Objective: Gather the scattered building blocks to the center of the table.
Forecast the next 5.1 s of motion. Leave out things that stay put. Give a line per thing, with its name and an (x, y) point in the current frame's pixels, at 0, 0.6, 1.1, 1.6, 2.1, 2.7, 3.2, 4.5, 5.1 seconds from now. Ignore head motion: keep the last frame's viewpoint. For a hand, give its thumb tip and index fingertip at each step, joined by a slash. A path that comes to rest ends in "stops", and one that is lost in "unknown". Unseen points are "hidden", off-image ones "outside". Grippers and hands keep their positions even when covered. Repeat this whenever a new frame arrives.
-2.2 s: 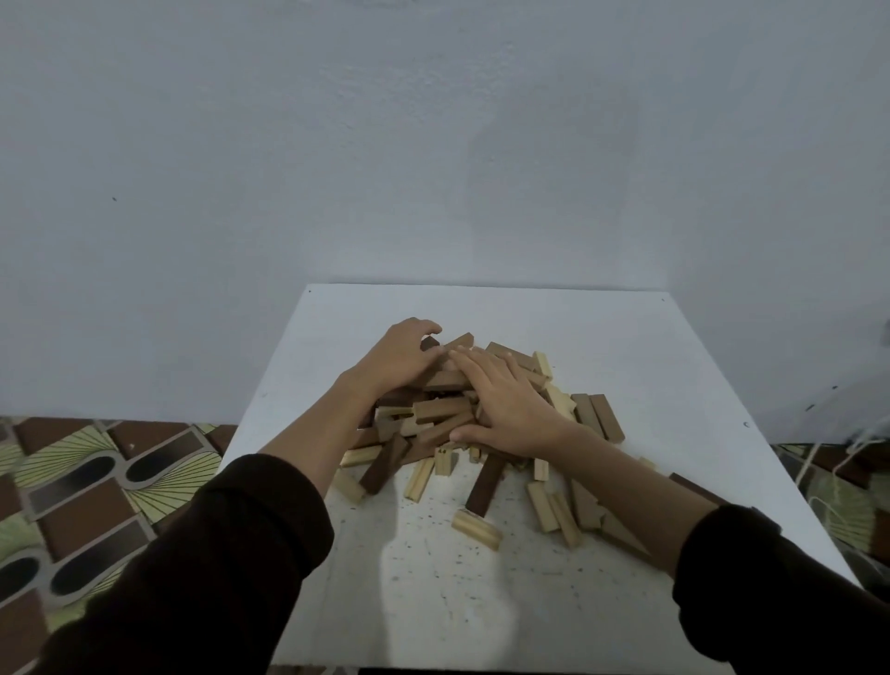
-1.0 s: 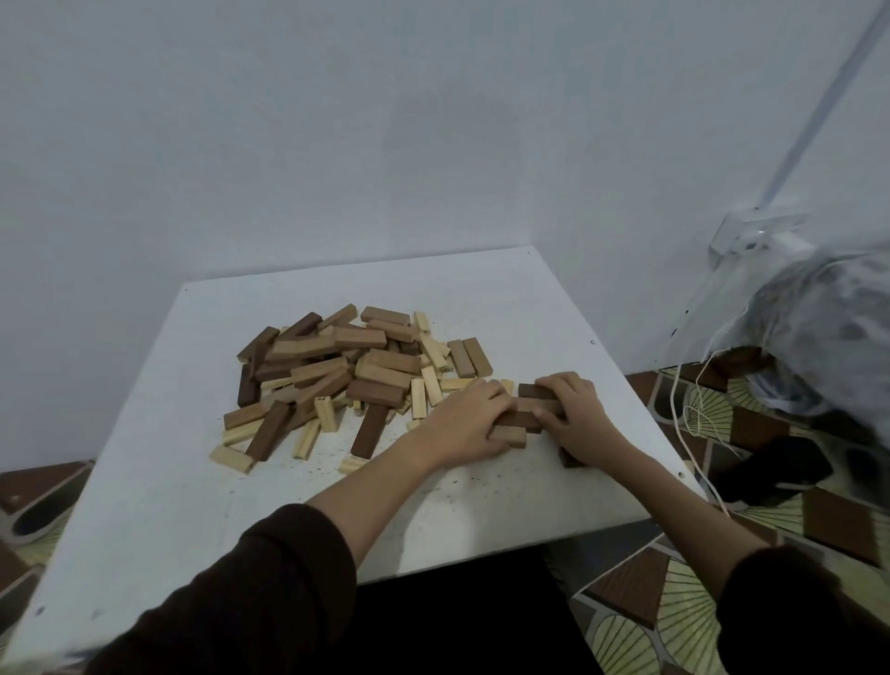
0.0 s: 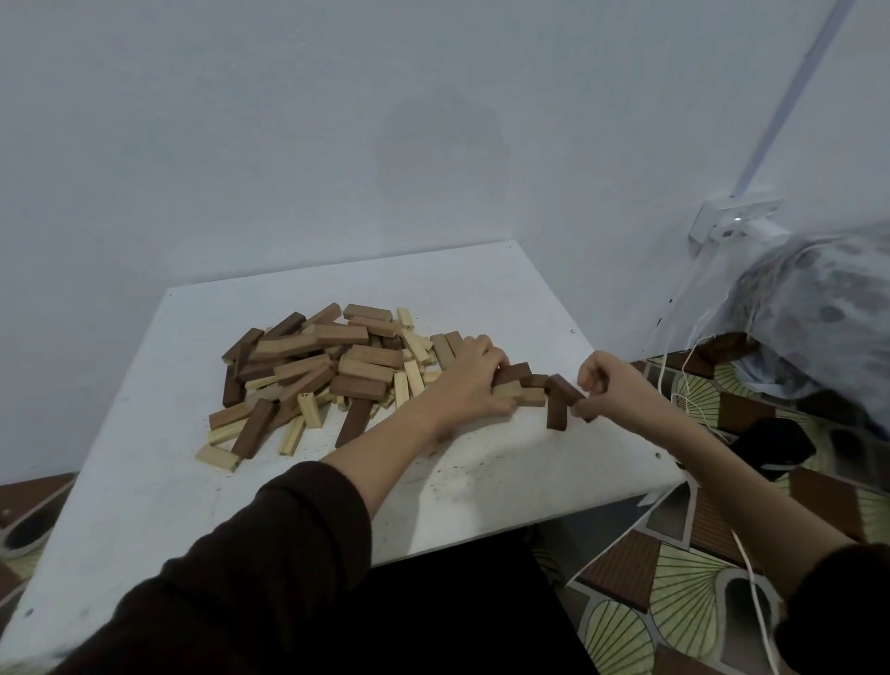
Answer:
pile of wooden blocks: (331, 373) (331, 373) (331, 373) (338, 367) (326, 373) (324, 367) (338, 350) (346, 331) (355, 323)
handful of brown wooden blocks: (512, 385) (532, 384) (316, 292) hidden hidden hidden hidden hidden hidden
dark brown wooden block: (566, 391) (558, 379) (452, 339) (432, 349) (419, 354) (405, 349) (417, 332) (430, 318) (435, 307)
left hand: (518, 400)/(505, 373) (531, 393)/(519, 364) (320, 302)/(292, 271) (255, 363)/(235, 361) (295, 459)/(251, 360) (312, 452)/(279, 360) (331, 426)/(303, 339) (246, 350)/(217, 319) (291, 343)/(267, 330)
right hand: (571, 412)/(581, 387) (564, 395)/(572, 380) (451, 355)/(459, 322) (411, 363)/(437, 344) (377, 460)/(410, 361) (333, 447)/(389, 357) (349, 419)/(399, 344) (362, 389)/(408, 323) (368, 367)/(404, 319)

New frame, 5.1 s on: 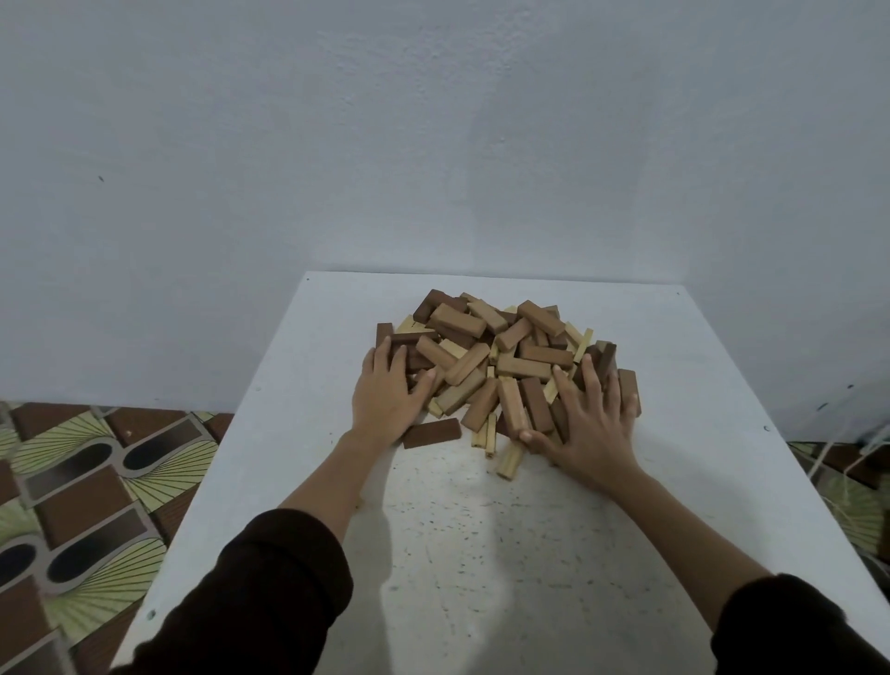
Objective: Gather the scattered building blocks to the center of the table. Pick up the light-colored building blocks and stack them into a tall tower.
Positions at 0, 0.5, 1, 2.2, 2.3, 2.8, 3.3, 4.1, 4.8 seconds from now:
set of three light wooden blocks: hidden hidden hidden (468, 504) (469, 502) (483, 499) (473, 500) (484, 495) (501, 520)
left hand: (428, 366)/(402, 343) (392, 389)/(380, 370) (378, 501)/(355, 464) (484, 529)/(472, 483) (487, 527)/(475, 481) (485, 530)/(478, 468) (477, 530)/(467, 460) (490, 528)/(477, 455) (507, 558)/(501, 468)
right hand: (523, 429)/(556, 366) (524, 433)/(555, 386) (496, 492)/(490, 453) (522, 512)/(514, 499) (519, 497)/(514, 467) (505, 523)/(503, 462) (471, 519)/(462, 463) (490, 519)/(489, 456) (502, 553)/(497, 476)

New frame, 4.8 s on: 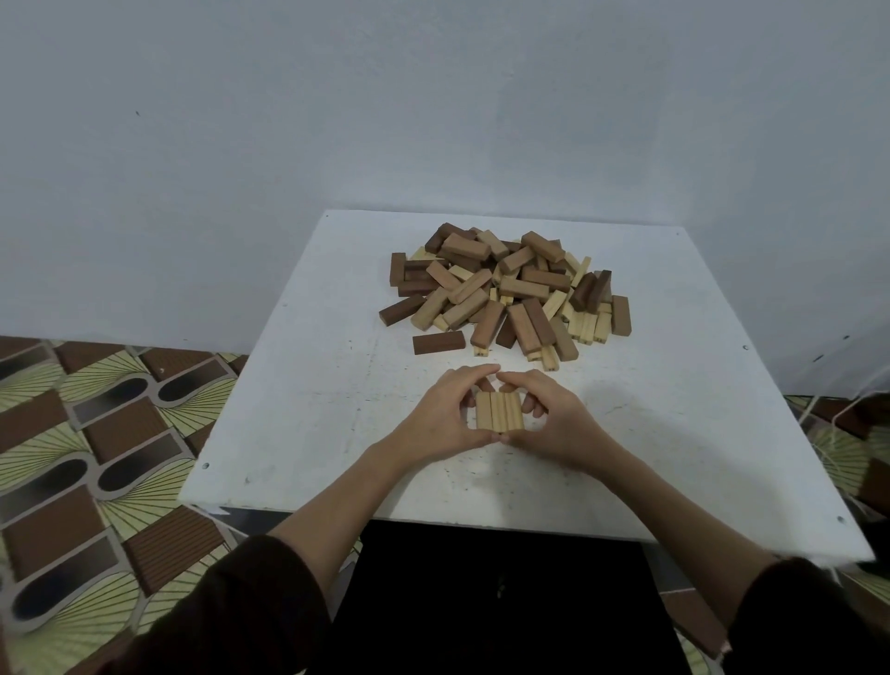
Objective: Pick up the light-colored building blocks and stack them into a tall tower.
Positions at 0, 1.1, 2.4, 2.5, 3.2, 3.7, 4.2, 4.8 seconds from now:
set of three light wooden blocks: hidden hidden hidden hidden (460, 372) (413, 378) (419, 379) (412, 382)
left hand: (501, 438)/(499, 367) (499, 439)/(496, 364) (492, 361)/(483, 352) (484, 354)/(483, 352) (468, 383)/(466, 360) (424, 391)/(417, 354) (387, 386)/(402, 354) (417, 404)/(410, 350)
right hand: (497, 436)/(495, 372) (503, 436)/(497, 371) (535, 354)/(539, 341) (539, 354)/(540, 339) (531, 363)/(536, 358) (432, 355)/(440, 358) (465, 372)/(447, 367) (421, 400)/(408, 353)

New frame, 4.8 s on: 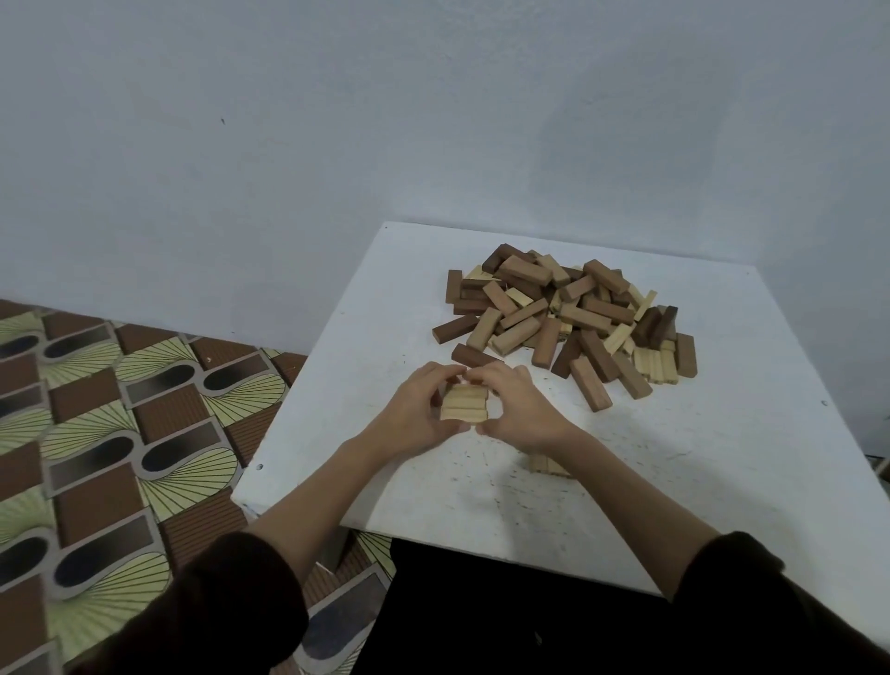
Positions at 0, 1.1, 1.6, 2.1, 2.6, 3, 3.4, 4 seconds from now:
set of three light wooden blocks: (464, 404) (464, 404) (463, 405) (477, 401) (556, 445) stops
left hand: (468, 426)/(464, 371) (461, 429)/(457, 365) (459, 430)/(457, 366) (477, 425)/(473, 355) (550, 471)/(552, 393) (552, 476)/(556, 396) (547, 461)/(551, 385) (551, 469)/(519, 388)
right hand: (473, 423)/(462, 373) (473, 427)/(468, 371) (473, 426)/(467, 372) (484, 420)/(478, 362) (562, 467)/(560, 403) (555, 471)/(556, 407) (554, 461)/(555, 400) (556, 467)/(580, 405)

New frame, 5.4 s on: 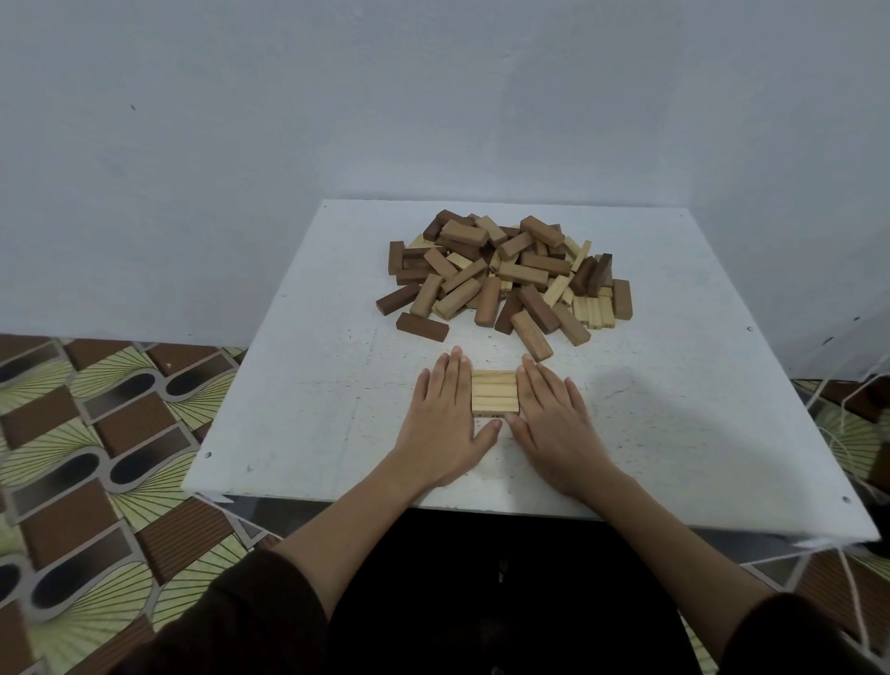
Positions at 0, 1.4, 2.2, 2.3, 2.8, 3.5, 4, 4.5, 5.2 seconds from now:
set of three light wooden blocks: hidden hidden hidden hidden hidden (599, 320) (605, 322) (605, 316) (478, 308)
left hand: (500, 416)/(462, 352) (500, 417)/(461, 352) (466, 410)/(463, 371) (447, 378)/(453, 345) (500, 320)/(512, 315) (520, 320)/(534, 316) (512, 321)/(528, 319) (504, 322)/(520, 318) (480, 300)/(484, 294)
right hand: (512, 409)/(518, 360) (512, 411)/(517, 363) (550, 365)/(539, 332) (567, 340)/(552, 326) (562, 292)/(553, 287) (601, 322)/(607, 329) (599, 326)/(603, 318) (605, 324)/(611, 317) (476, 309)/(478, 325)

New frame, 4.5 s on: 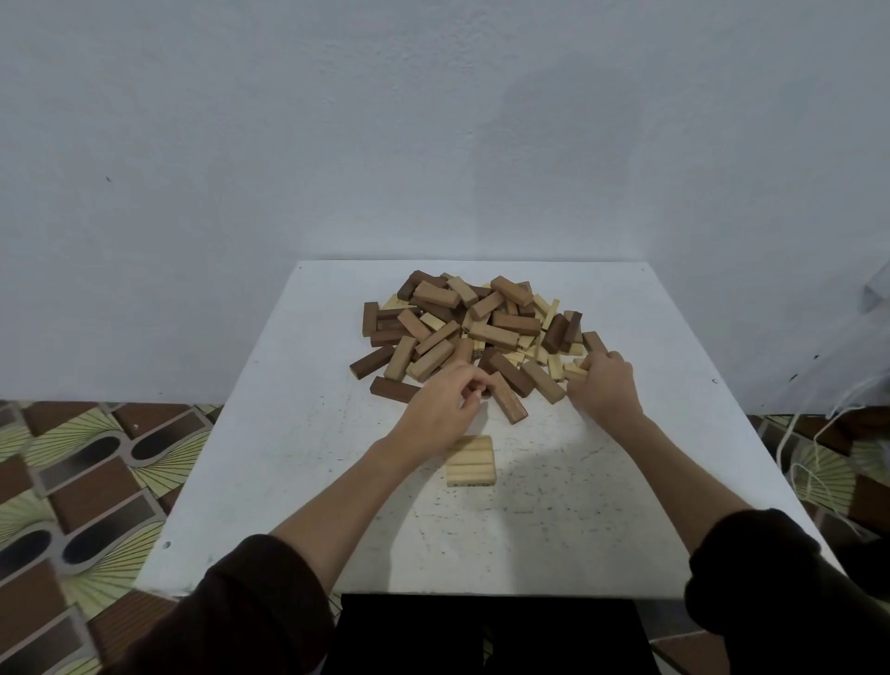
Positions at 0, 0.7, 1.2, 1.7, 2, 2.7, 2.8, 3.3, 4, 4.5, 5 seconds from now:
set of three light wooden blocks: (576, 373) (449, 374) (364, 421) (358, 423) (355, 427) (353, 438) (353, 437) (448, 433) (471, 452) stops
left hand: (476, 387)/(492, 382) (451, 366)/(456, 358) (353, 421)/(359, 403) (356, 417)/(337, 390) (360, 458)/(343, 391) (358, 461)/(351, 395) (358, 461)/(351, 394) (459, 460)/(445, 376) (471, 482)/(461, 396) (479, 488)/(467, 399) (480, 481)/(467, 394)
right hand: (577, 381)/(582, 374) (447, 377)/(450, 393) (382, 422)/(386, 416) (377, 424)/(384, 409) (385, 420)/(365, 400) (354, 458)/(346, 390) (352, 458)/(346, 389) (444, 454)/(442, 385) (474, 476)/(470, 402) (473, 482)/(472, 406) (475, 474)/(468, 411)

